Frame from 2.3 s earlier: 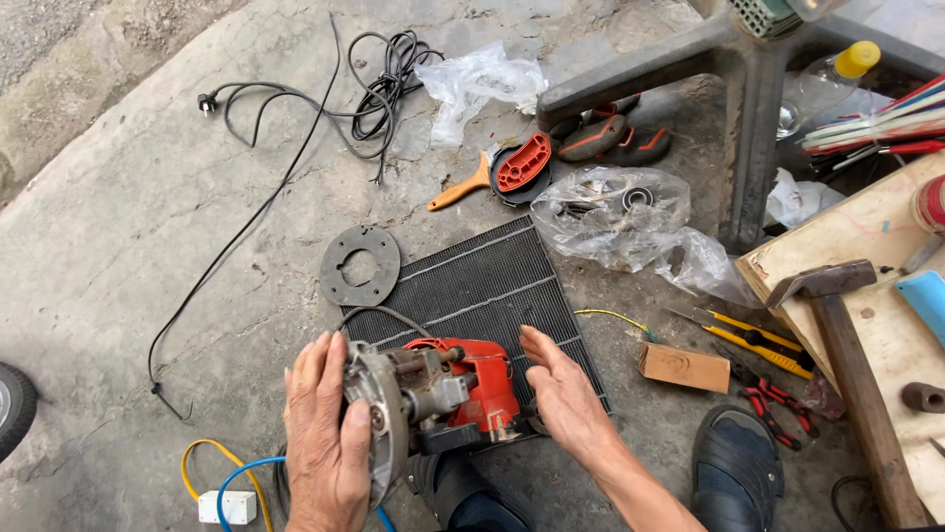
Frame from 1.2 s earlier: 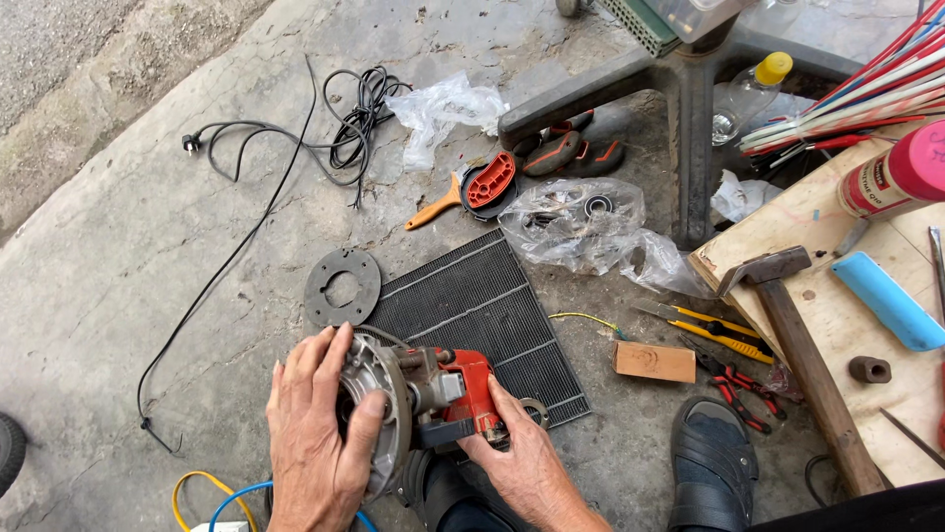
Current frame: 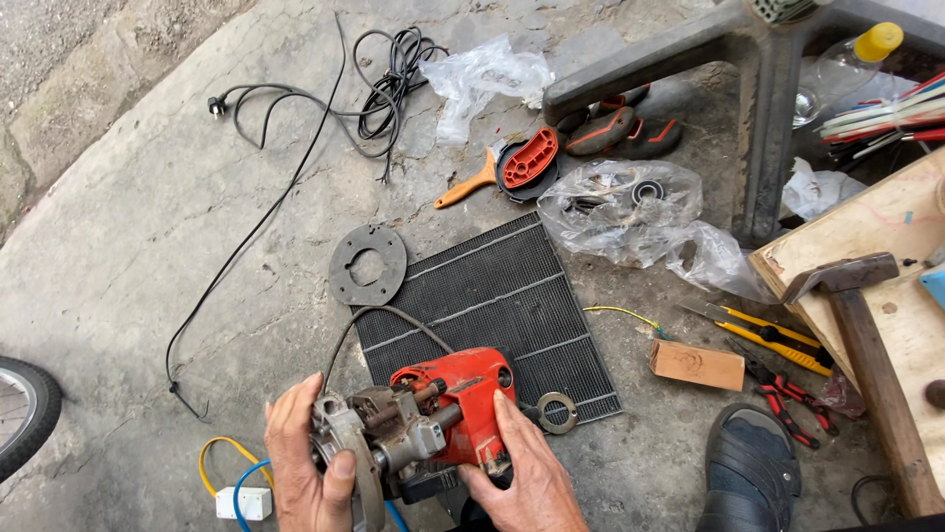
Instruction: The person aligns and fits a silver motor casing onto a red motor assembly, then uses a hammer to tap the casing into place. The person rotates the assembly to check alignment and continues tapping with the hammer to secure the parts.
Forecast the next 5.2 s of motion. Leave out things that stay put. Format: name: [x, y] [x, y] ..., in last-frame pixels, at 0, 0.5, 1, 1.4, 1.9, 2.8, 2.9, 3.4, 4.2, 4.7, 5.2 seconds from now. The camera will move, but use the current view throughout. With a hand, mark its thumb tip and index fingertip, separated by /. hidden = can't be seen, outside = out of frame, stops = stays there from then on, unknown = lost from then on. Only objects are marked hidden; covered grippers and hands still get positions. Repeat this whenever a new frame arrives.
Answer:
red motor assembly with silver casing: [418, 423] [405, 446] [395, 462] [406, 436] [442, 390] [435, 386] [434, 384] [441, 384] [447, 384] [446, 392] [456, 393]
left hand: [340, 462]/[314, 389] [294, 487]/[283, 442] [270, 488]/[283, 444] [288, 454]/[300, 405] [328, 369]/[333, 332] [327, 369]/[332, 358] [328, 369]/[334, 357] [340, 372]/[340, 359] [334, 363]/[348, 378] [304, 363]/[356, 364] [400, 347]/[393, 388]
right hand: [462, 475]/[500, 399] [518, 407]/[505, 395] [487, 380]/[470, 400] [506, 368]/[512, 377] [532, 361]/[536, 376] [497, 377]/[488, 351] [493, 381]/[486, 354] [498, 376]/[490, 360] [512, 324]/[524, 325] [527, 319]/[541, 330] [562, 278]/[550, 291]

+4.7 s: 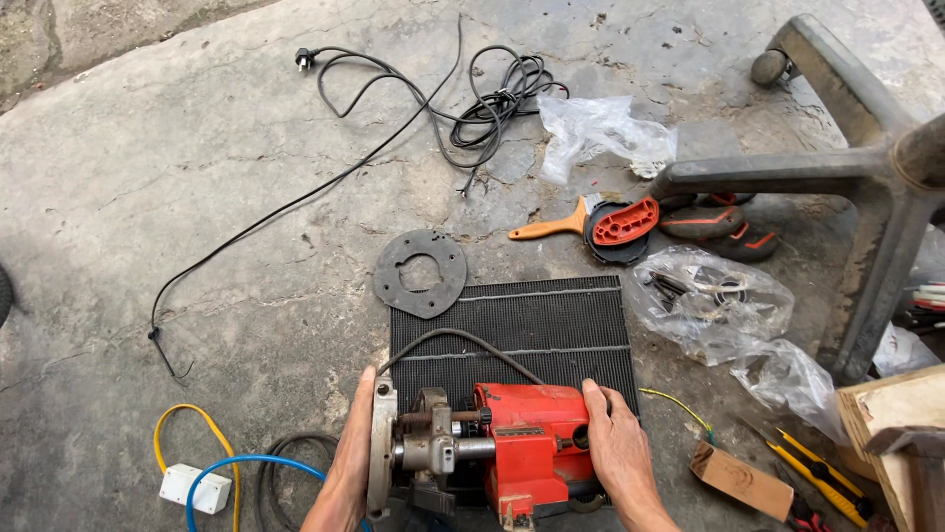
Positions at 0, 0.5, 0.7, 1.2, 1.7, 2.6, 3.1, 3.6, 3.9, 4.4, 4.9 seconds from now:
red motor assembly with silver casing: [493, 443] [563, 469] [656, 445] [718, 458] [699, 458] [656, 418] [652, 437] [711, 460] [706, 432] [704, 443] [670, 446]
left hand: [367, 371]/[404, 382] [529, 404]/[479, 436] [647, 414]/[558, 412] [704, 414]/[638, 409] [673, 421]/[638, 418] [563, 435]/[586, 404] [527, 411]/[567, 384] [696, 345]/[677, 351] [694, 335]/[665, 351] [692, 348]/[665, 331] [732, 389]/[711, 337]
right hand: [594, 389]/[592, 400] [665, 366]/[629, 369] [719, 362]/[674, 360] [743, 377]/[770, 374] [702, 375]/[724, 330] [662, 357]/[689, 331] [641, 362]/[675, 330] [727, 357]/[741, 292] [714, 324]/[708, 349] [725, 331]/[707, 347] [778, 344]/[726, 339]

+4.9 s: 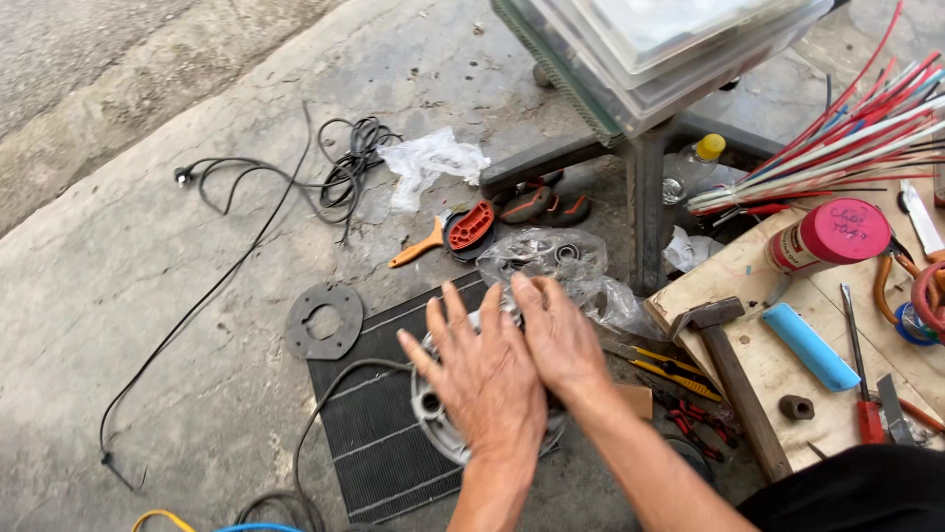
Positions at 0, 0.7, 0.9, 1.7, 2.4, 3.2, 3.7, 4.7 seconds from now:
red motor assembly with silver casing: [487, 384] [490, 422] [482, 437] [486, 447] [483, 439] stops
left hand: [510, 327]/[495, 295] [463, 409]/[437, 401] [462, 427]/[427, 410] [491, 453]/[453, 432] [499, 485]/[468, 465] [511, 475]/[476, 451] [512, 476]/[476, 453] [512, 487]/[470, 457]
right hand: [520, 285]/[525, 293] [550, 393]/[539, 409] [553, 408]/[543, 425] [566, 420]/[555, 445] [553, 390]/[551, 409] [569, 357]/[573, 373] [571, 363]/[574, 377] [573, 371]/[569, 379]

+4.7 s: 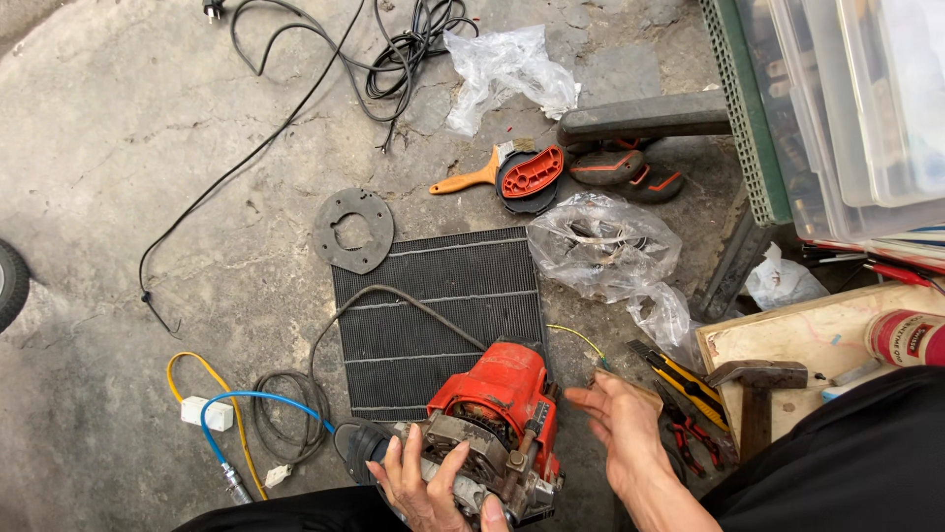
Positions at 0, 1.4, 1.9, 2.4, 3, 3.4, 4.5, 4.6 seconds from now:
red motor assembly with silver casing: [481, 434] [482, 434] [491, 430] [460, 470] [479, 469] [486, 442] [501, 430] [504, 426]
left hand: [496, 502]/[464, 454] [496, 504]/[469, 455] [488, 467]/[487, 457] [468, 503]/[434, 420] [407, 445]/[435, 400] [410, 421]/[433, 375] [424, 394]/[461, 373] [425, 392]/[464, 386]
right hand: [591, 388]/[583, 385] [552, 405]/[553, 407] [565, 406]/[558, 406] [497, 452]/[499, 423] [511, 416]/[520, 427] [508, 387]/[522, 405] [526, 361]/[559, 407] [528, 356]/[561, 403]

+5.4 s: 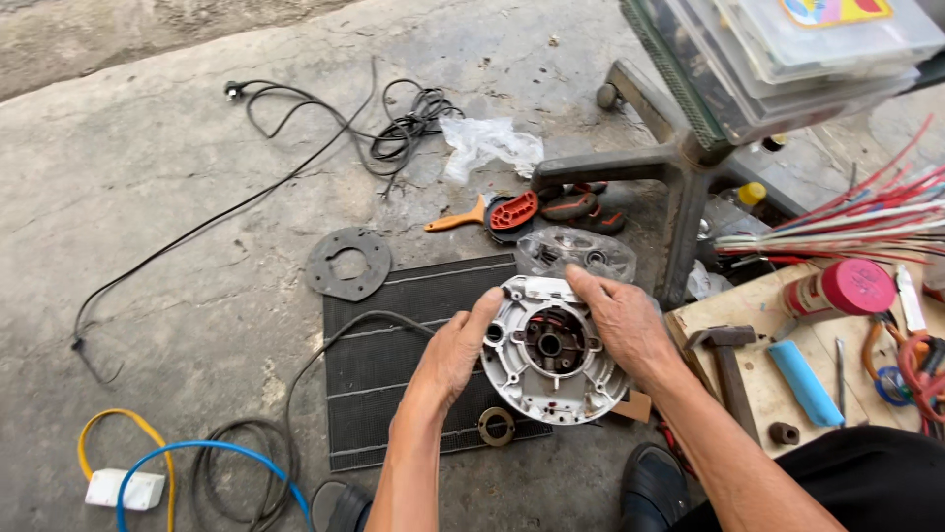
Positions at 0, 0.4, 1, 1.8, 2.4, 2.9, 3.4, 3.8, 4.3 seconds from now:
left hand: [496, 305]/[486, 342] [487, 304]/[494, 325] [487, 307]/[491, 330] [502, 303]/[501, 321] [499, 300]/[499, 319] [505, 299]/[502, 318] [482, 307]/[485, 325] [453, 317]/[464, 320] [508, 297]/[504, 318]
right hand: [572, 280]/[566, 306] [561, 287]/[560, 316] [563, 284]/[564, 320] [570, 285]/[564, 312] [567, 284]/[566, 316] [573, 281]/[568, 299] [572, 275]/[576, 289] [590, 262]/[593, 294] [632, 292]/[605, 301]

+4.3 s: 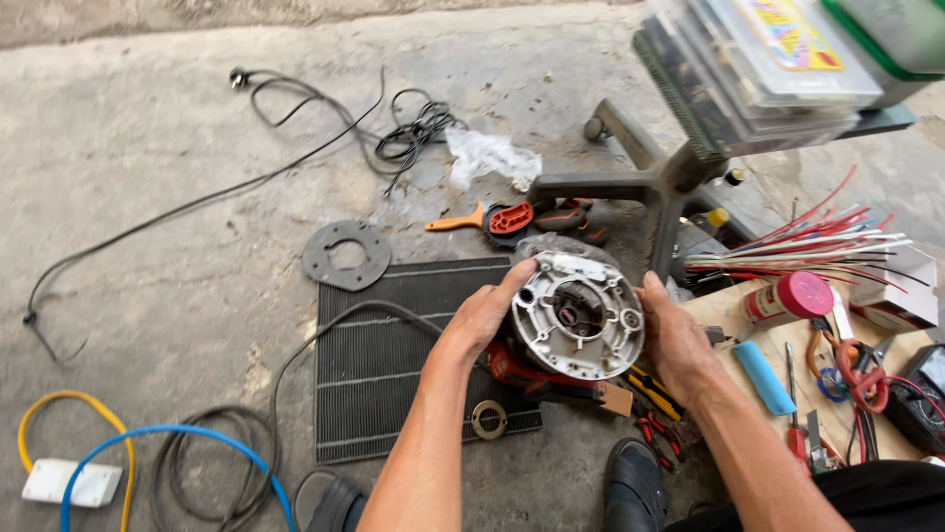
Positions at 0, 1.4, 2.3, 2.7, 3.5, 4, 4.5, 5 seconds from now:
red motor assembly with silver casing: [573, 322] [562, 322] [557, 325] [507, 351] [431, 409] [447, 367] [439, 369] [438, 364]
left hand: [551, 267]/[523, 303] [528, 266]/[523, 269] [519, 283]/[486, 285] [470, 342]/[462, 351] [324, 400]/[334, 398] [350, 343]/[356, 353] [308, 375]/[316, 375] [382, 413]/[384, 424]
right hand: [647, 278]/[613, 294] [635, 309]/[601, 321] [613, 333]/[590, 329] [580, 375]/[562, 358] [499, 369]/[505, 382] [522, 351]/[533, 363] [511, 350]/[524, 358] [420, 323]/[429, 331]

